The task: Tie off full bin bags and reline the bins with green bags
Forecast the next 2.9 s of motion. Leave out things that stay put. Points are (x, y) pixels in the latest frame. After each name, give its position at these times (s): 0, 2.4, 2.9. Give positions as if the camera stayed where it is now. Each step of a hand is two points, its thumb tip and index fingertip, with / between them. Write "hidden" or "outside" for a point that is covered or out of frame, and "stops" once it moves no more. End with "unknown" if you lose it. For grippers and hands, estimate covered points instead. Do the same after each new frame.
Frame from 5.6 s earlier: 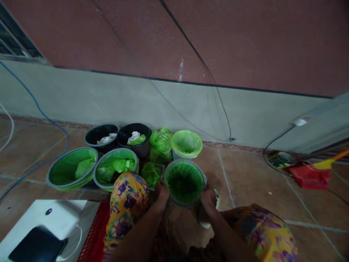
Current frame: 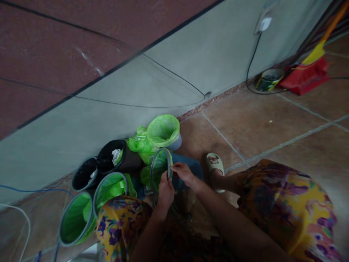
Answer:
left hand: (169, 178)/(169, 170) (180, 180)/(179, 173) (181, 185)/(185, 178)

